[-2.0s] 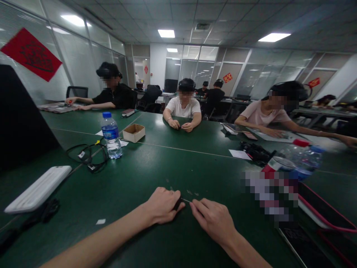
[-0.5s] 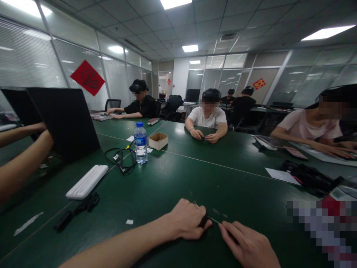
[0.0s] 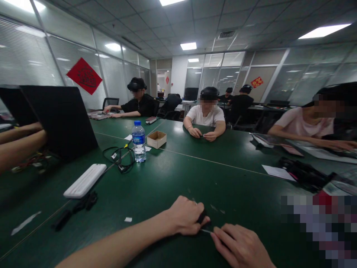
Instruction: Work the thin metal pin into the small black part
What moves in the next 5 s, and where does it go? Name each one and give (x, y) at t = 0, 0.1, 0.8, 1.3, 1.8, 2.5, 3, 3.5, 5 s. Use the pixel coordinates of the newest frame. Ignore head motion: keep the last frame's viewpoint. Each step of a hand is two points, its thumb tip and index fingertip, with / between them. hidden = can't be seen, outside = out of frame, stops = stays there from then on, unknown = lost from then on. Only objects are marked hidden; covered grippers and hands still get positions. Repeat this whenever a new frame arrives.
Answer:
thin metal pin with black handle: (213, 234) (213, 231) (216, 220) (216, 222) (216, 222) (216, 221) (219, 222) hidden (219, 220)
left hand: (209, 220)/(198, 213) (209, 220)/(198, 213) (208, 220)/(198, 214) (207, 219)/(197, 214) (207, 219)/(198, 215) (208, 219)/(198, 214) (207, 219)/(199, 214) (207, 218)/(198, 212) (206, 218)/(203, 208)
right hand: (218, 233)/(215, 233) (218, 232)/(215, 231) (220, 224)/(217, 221) (219, 224)/(216, 224) (220, 222)/(217, 223) (221, 224)/(217, 223) (223, 225)/(218, 222) unknown

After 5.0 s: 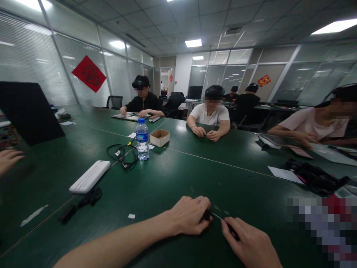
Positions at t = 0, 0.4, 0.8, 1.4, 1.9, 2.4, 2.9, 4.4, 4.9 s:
right hand: (226, 223)/(224, 225) (227, 221)/(227, 222) (228, 221)/(227, 223) (227, 222)/(225, 223) (227, 227)/(224, 227) (227, 227)/(226, 230) (227, 224)/(225, 227) (225, 225)/(224, 229) (224, 230)/(223, 232)

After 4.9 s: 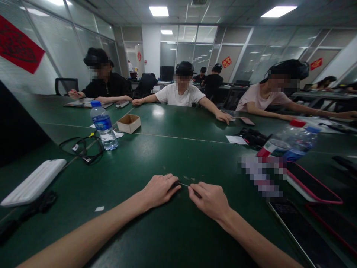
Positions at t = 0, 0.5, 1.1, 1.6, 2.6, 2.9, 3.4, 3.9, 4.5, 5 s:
small black part: (175, 184) (176, 184) (173, 179) (174, 177) (165, 173) (160, 170) (158, 167) (158, 170) (161, 172) (165, 169)
left hand: (180, 187)/(178, 183) (180, 186)/(179, 182) (179, 181)/(183, 179) (179, 180)/(184, 173) (166, 171)/(168, 175) (163, 169)/(164, 170) (159, 165)/(162, 165) (162, 165)/(161, 169) (165, 168)/(167, 168) (175, 173)/(174, 168)
right hand: (190, 191)/(190, 193) (190, 186)/(188, 187) stops

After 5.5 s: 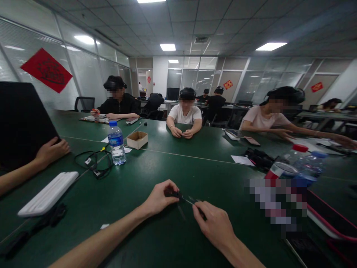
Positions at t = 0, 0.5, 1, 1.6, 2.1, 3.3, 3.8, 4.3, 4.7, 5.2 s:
small black part: (172, 194) (174, 197) (176, 197) (176, 199) (178, 201) (178, 208) stops
left hand: (179, 200)/(176, 192) (180, 202)/(176, 195) (181, 202)/(186, 196) (181, 203)/(184, 196) (183, 205)/(184, 199) (183, 208)/(180, 204) (181, 207)/(177, 205) (182, 208)/(176, 204) (182, 207)/(176, 201) (181, 206)/(176, 200)
right hand: (196, 206)/(194, 210) (196, 206)/(195, 210) (196, 207)/(195, 211) (195, 207)/(195, 211) (195, 207)/(194, 210) (195, 210)/(194, 213) (193, 211)/(193, 214) (192, 209)/(191, 211) (189, 209)/(190, 207) (189, 211)/(190, 207)

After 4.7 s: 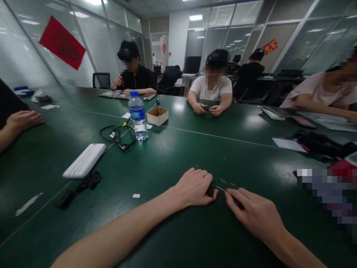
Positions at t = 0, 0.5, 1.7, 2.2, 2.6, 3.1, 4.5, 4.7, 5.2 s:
thin metal pin with black handle: (227, 192) (228, 192) (230, 195) (229, 196) (227, 214) (231, 194) (214, 234) (229, 197) (227, 195)
right hand: (230, 196)/(227, 193) (228, 198)/(227, 193) (231, 197)/(231, 200) (231, 197)/(229, 199) (229, 216)/(228, 216) (236, 196)/(233, 197) (225, 226)/(221, 221) (231, 202)/(227, 200) (229, 197)/(228, 196)

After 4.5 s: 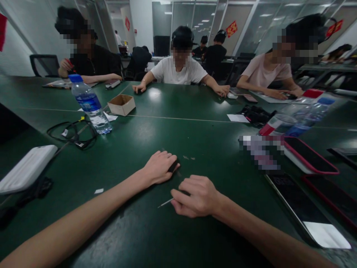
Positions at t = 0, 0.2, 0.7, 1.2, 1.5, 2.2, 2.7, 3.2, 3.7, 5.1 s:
thin metal pin with black handle: (172, 199) (187, 167) stops
right hand: (180, 191)/(179, 188) (187, 171)/(186, 170) (187, 167)/(188, 167) (186, 167)/(188, 167) (186, 168)/(188, 167) (189, 166)/(192, 169) (192, 164)/(192, 168) (191, 166)/(191, 168) stops

